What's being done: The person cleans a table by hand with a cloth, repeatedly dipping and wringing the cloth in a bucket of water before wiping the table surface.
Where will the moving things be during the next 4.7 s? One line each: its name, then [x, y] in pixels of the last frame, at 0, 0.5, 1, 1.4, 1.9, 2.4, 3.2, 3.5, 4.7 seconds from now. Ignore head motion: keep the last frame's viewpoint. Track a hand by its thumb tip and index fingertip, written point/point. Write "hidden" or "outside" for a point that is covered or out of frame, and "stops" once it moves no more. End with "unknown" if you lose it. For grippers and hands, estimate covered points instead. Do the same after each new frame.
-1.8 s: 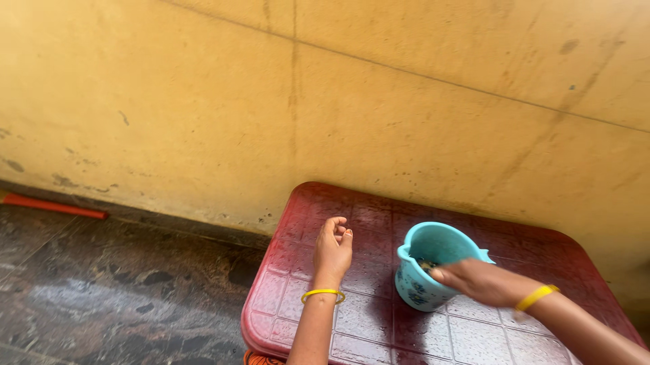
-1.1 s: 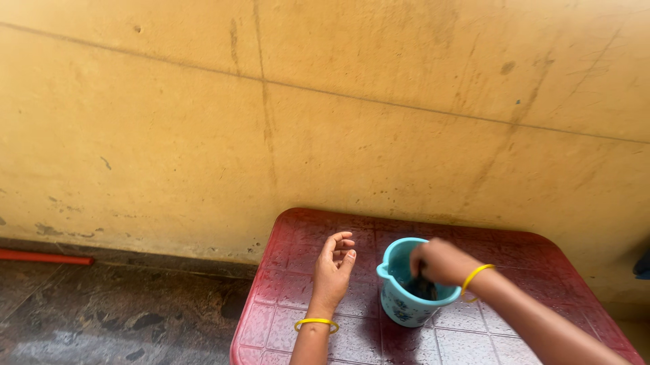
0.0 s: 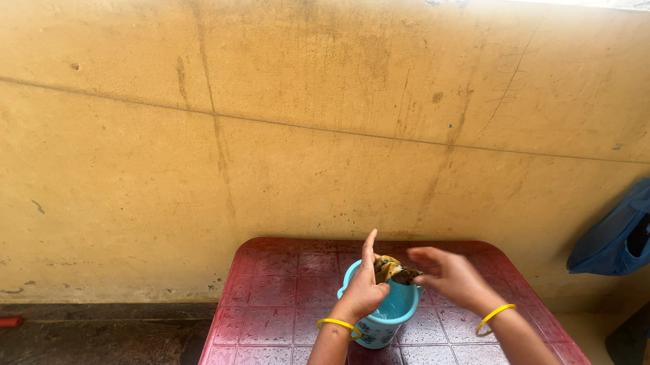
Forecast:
yellow and black patterned cloth: [394, 271] [377, 262] [387, 270] [381, 272] [373, 265] [386, 273] [383, 266] [383, 266] [465, 287]
left hand: [386, 287]/[372, 231] [366, 263]/[344, 222] [388, 285]/[381, 250] [382, 265]/[379, 256] [389, 269]/[380, 254] [389, 286]/[376, 243] [388, 272]/[391, 270] [376, 274]/[382, 265] [362, 266]/[349, 253]
right hand: [415, 283]/[410, 250] [389, 280]/[381, 261] [398, 263]/[387, 253] [398, 267]/[390, 264] [394, 270]/[389, 261] [399, 278]/[385, 260] [384, 257]/[389, 257] [384, 247]/[390, 260] [469, 281]/[472, 284]

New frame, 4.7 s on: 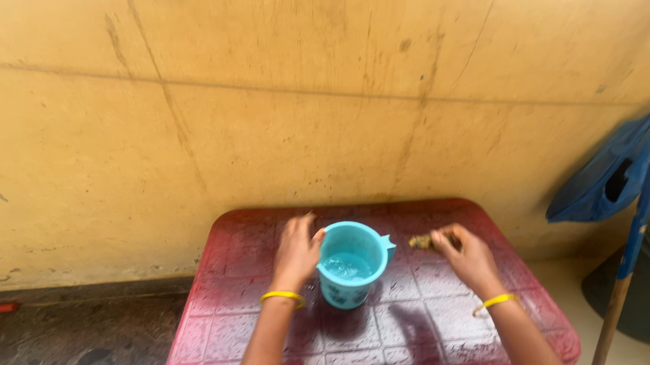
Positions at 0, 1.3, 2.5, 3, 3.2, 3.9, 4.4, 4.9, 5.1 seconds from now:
turquoise plastic bucket: [350, 266] [223, 210] stops
yellow and black patterned cloth: [431, 242] [431, 263] [347, 296] [359, 285] [347, 289] [369, 292] [367, 303] [297, 247] [282, 247]
left hand: [325, 230]/[313, 219] [199, 208]/[197, 210] [330, 273]/[338, 283] [346, 285]/[348, 288] [339, 281]/[344, 281] [350, 282]/[343, 273] [349, 281]/[346, 282] [289, 236]/[275, 226] [302, 259]/[291, 247]
right hand: [433, 237]/[438, 239] [434, 267]/[437, 257] [353, 299]/[349, 282] [388, 257]/[383, 259] [383, 262]/[375, 268] [380, 266]/[377, 272] [378, 295]/[370, 273] [418, 255]/[415, 248] [417, 253]/[415, 247]

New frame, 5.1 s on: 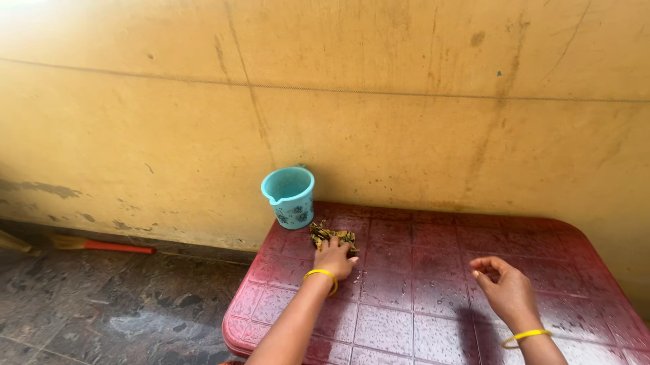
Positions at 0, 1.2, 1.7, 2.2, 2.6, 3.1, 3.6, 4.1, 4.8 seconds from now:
yellow and black patterned cloth: [334, 238] [337, 274] [258, 258] [471, 337] [458, 307] [536, 304] [535, 342] [423, 283] [358, 225]
left hand: [352, 254]/[345, 241] [327, 248]/[319, 236] [262, 284]/[268, 271] outside/[495, 364] [413, 292]/[417, 263] [316, 274]/[314, 253] [318, 286]/[319, 263] [318, 288]/[320, 267] [313, 249]/[300, 232]
right hand: [475, 274]/[475, 267] [516, 295]/[517, 291] [504, 300]/[505, 298] [511, 305]/[513, 302] [549, 282]/[550, 278] [563, 332]/[563, 324] [493, 352]/[495, 353] [458, 266]/[462, 256] [351, 245]/[346, 238]

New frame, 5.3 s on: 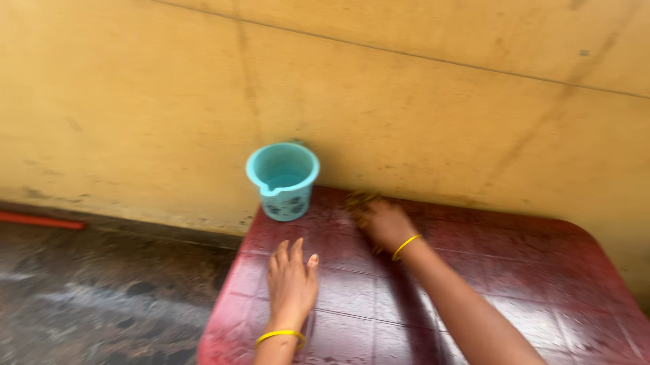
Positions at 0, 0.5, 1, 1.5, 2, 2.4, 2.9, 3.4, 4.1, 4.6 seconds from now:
yellow and black patterned cloth: [364, 208] [573, 238] [598, 304] [287, 316] [610, 332] outside [383, 338] [439, 272] outside outside
left hand: [314, 258]/[297, 239] [328, 296]/[318, 260] [326, 296]/[316, 259] [309, 261]/[298, 237] [306, 290]/[301, 267] [304, 291]/[301, 268] [304, 293]/[302, 271] [304, 268]/[294, 240] [272, 246]/[257, 223] [293, 262]/[282, 237]
right hand: [365, 227]/[360, 218] [560, 250]/[562, 237] [563, 311]/[556, 292] outside/[287, 357] outside/[638, 357] outside [420, 328]/[404, 303] [414, 255]/[419, 250] outside [609, 359]/[608, 361]

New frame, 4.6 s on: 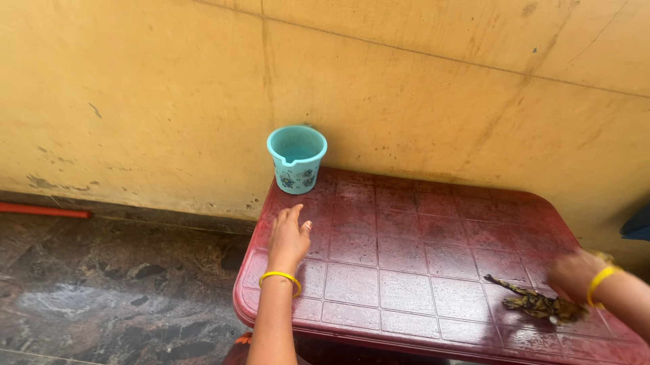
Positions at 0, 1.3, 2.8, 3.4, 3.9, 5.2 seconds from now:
yellow and black patterned cloth: [548, 301] [488, 200] [549, 268] [419, 213] [365, 252] [360, 312]
left hand: [308, 223]/[298, 203] [332, 270]/[328, 225] [334, 264]/[329, 224] [333, 254]/[328, 223] [315, 214]/[307, 200] [291, 208]/[284, 196]
right hand: [558, 286]/[557, 288] [501, 207]/[499, 207] [580, 273]/[593, 271] [419, 237]/[416, 230] [387, 259]/[379, 245] [382, 305]/[384, 310]

